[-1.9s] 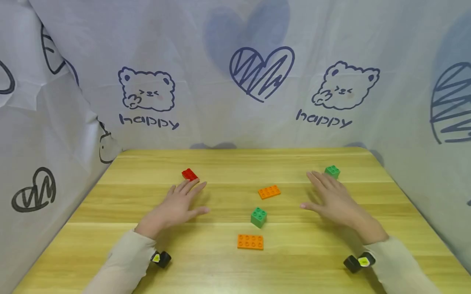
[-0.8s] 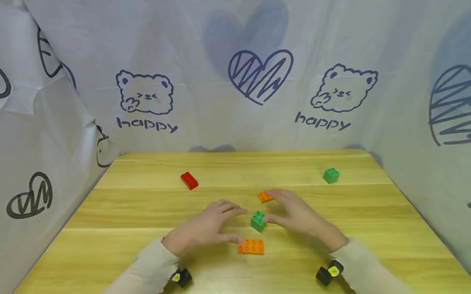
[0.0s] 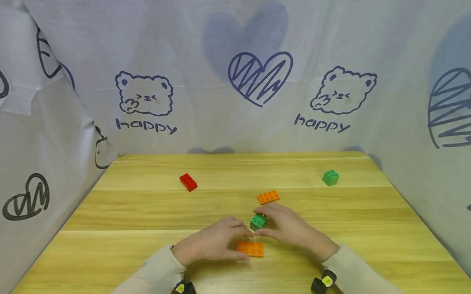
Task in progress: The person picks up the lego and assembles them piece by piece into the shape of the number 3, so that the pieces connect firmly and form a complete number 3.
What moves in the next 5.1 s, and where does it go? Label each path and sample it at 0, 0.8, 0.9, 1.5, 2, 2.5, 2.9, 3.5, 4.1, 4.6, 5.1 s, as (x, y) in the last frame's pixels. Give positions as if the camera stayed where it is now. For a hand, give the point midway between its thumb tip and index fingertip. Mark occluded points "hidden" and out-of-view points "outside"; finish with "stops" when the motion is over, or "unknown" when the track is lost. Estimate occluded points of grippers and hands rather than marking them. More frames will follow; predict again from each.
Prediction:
orange flat lego plate: (251, 249) (252, 252) (252, 251) (252, 242) (251, 239) stops
green square lego brick: (258, 223) (258, 223) (258, 223) (260, 222) (263, 222) (261, 229) (258, 232) stops
left hand: (250, 242) (247, 247) (247, 245) (246, 238) (245, 235) (245, 235) (245, 235) (245, 234) (245, 235) (244, 234) (233, 209)
right hand: (251, 218) (253, 217) (253, 217) (255, 215) (258, 214) (256, 223) (253, 227) stops

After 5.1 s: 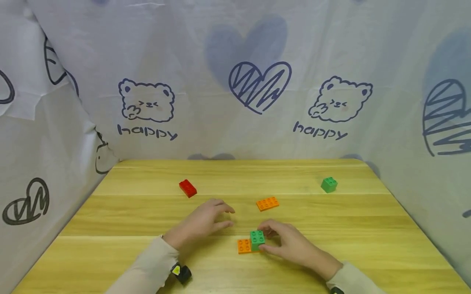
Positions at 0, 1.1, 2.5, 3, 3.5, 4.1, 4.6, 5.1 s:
red flat lego plate: (188, 189) (188, 189) (192, 194) (200, 198) (212, 199) (226, 207) (238, 216) (246, 227)
left hand: (233, 214) (201, 186) (195, 190) (203, 195) (215, 197) (229, 203) (241, 212) (249, 222)

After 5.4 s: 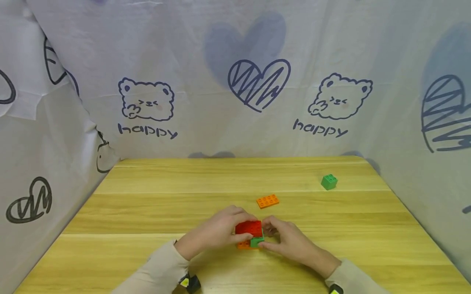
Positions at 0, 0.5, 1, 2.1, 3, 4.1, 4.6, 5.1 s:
right hand: (255, 231) (255, 231) (255, 231) (255, 232) (255, 233) (272, 208) (290, 191) (308, 182)

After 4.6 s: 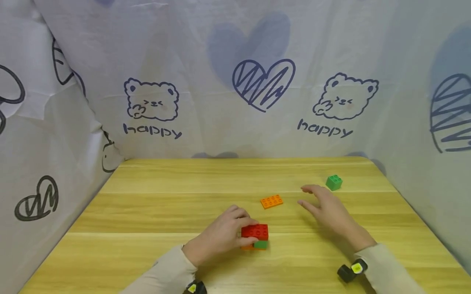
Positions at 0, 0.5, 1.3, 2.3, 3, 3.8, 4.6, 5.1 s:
green square lego brick: (334, 182) (334, 182) (333, 182) (334, 183) (329, 178) (318, 179) (301, 185) (289, 194)
right hand: (295, 192) (313, 182) (325, 173) (326, 177) (323, 174) (313, 175) (296, 182) (285, 191)

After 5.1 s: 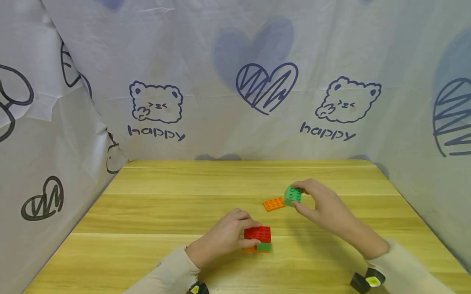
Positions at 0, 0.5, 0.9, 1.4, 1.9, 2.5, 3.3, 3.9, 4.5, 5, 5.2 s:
green square lego brick: (293, 196) (281, 208) (274, 217) (267, 226) stops
right hand: (288, 193) (276, 204) (268, 212) (261, 221) (260, 222) (260, 222) (262, 221) (263, 221) (269, 209) (273, 201) (273, 201)

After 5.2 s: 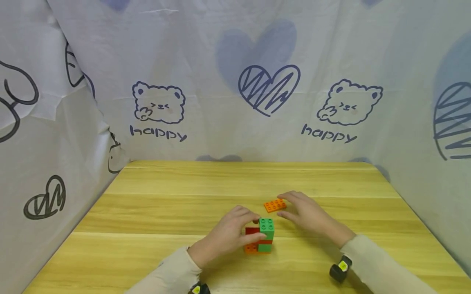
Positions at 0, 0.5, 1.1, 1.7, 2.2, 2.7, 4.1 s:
orange flat lego plate: (275, 205) (275, 205) (274, 206) (276, 208) (277, 209) (277, 207) (265, 222)
right hand: (274, 202) (271, 201) (271, 202) (274, 206) (274, 207) (274, 206) (263, 220)

